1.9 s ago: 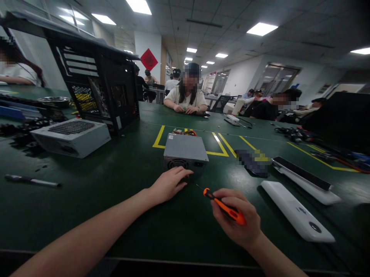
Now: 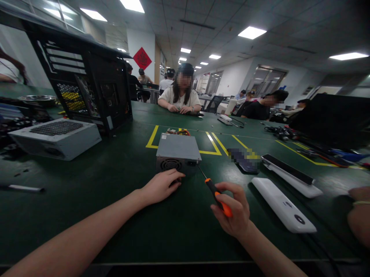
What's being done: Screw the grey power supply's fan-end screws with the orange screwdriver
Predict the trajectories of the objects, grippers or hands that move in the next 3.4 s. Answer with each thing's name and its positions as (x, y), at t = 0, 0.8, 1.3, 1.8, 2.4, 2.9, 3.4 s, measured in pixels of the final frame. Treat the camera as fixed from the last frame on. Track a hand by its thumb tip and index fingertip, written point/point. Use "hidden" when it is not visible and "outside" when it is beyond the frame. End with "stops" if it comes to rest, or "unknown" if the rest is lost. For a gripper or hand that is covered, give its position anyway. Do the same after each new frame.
orange and black screwdriver: (215, 192) (220, 184) (221, 184) (220, 182) (219, 183) (223, 181) (223, 185)
left hand: (179, 184)/(187, 177) (176, 175)/(189, 166) (178, 176)/(190, 167) (179, 176)/(190, 167) (182, 175)/(195, 166) (186, 176)/(198, 165) unknown
right hand: (214, 202)/(216, 199) (219, 193)/(219, 192) (220, 192)/(220, 189) (220, 192)/(221, 190) (219, 192)/(221, 190) (222, 189)/(226, 186) (222, 189)/(232, 186)

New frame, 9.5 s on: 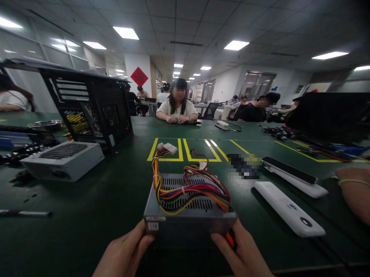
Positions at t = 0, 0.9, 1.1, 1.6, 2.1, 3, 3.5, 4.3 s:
orange and black screwdriver: (231, 239) (214, 190) (206, 178) (204, 172) (196, 162) (196, 162) (202, 166) (199, 168)
grey power supply with coloured cables: (188, 212) (182, 171) (179, 163) (176, 157) stops
left hand: (152, 234)/(155, 238) (162, 162)/(158, 175) (162, 155)/(156, 165) (154, 152)/(156, 158) (184, 174)/(184, 176) (181, 170)/(187, 170) (167, 177)/(172, 176) (167, 180)/(167, 181)
right hand: (214, 231)/(212, 206) (197, 163)/(194, 165) (193, 156)/(192, 159) (197, 150)/(199, 155) (189, 157)/(192, 154) (190, 158)/(191, 160) (212, 152)/(201, 163) (206, 153)/(196, 164)

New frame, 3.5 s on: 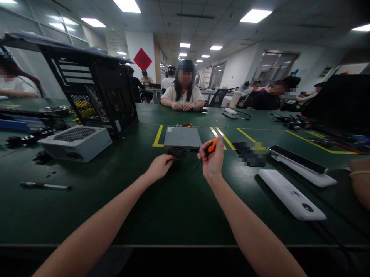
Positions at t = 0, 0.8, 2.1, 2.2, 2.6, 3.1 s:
orange and black screwdriver: (208, 151) (204, 152) (201, 164) (200, 165) (194, 173) (193, 176)
left hand: (173, 161)/(177, 161) (172, 164)/(172, 165) (181, 171)/(185, 162) (181, 171)/(185, 162) (178, 169)/(184, 162) (173, 161)/(178, 156)
right hand: (219, 137)/(207, 148) (213, 137)/(202, 148) (191, 158)/(195, 164) (190, 159)/(194, 165) (184, 170)/(190, 160) (186, 176)/(187, 174)

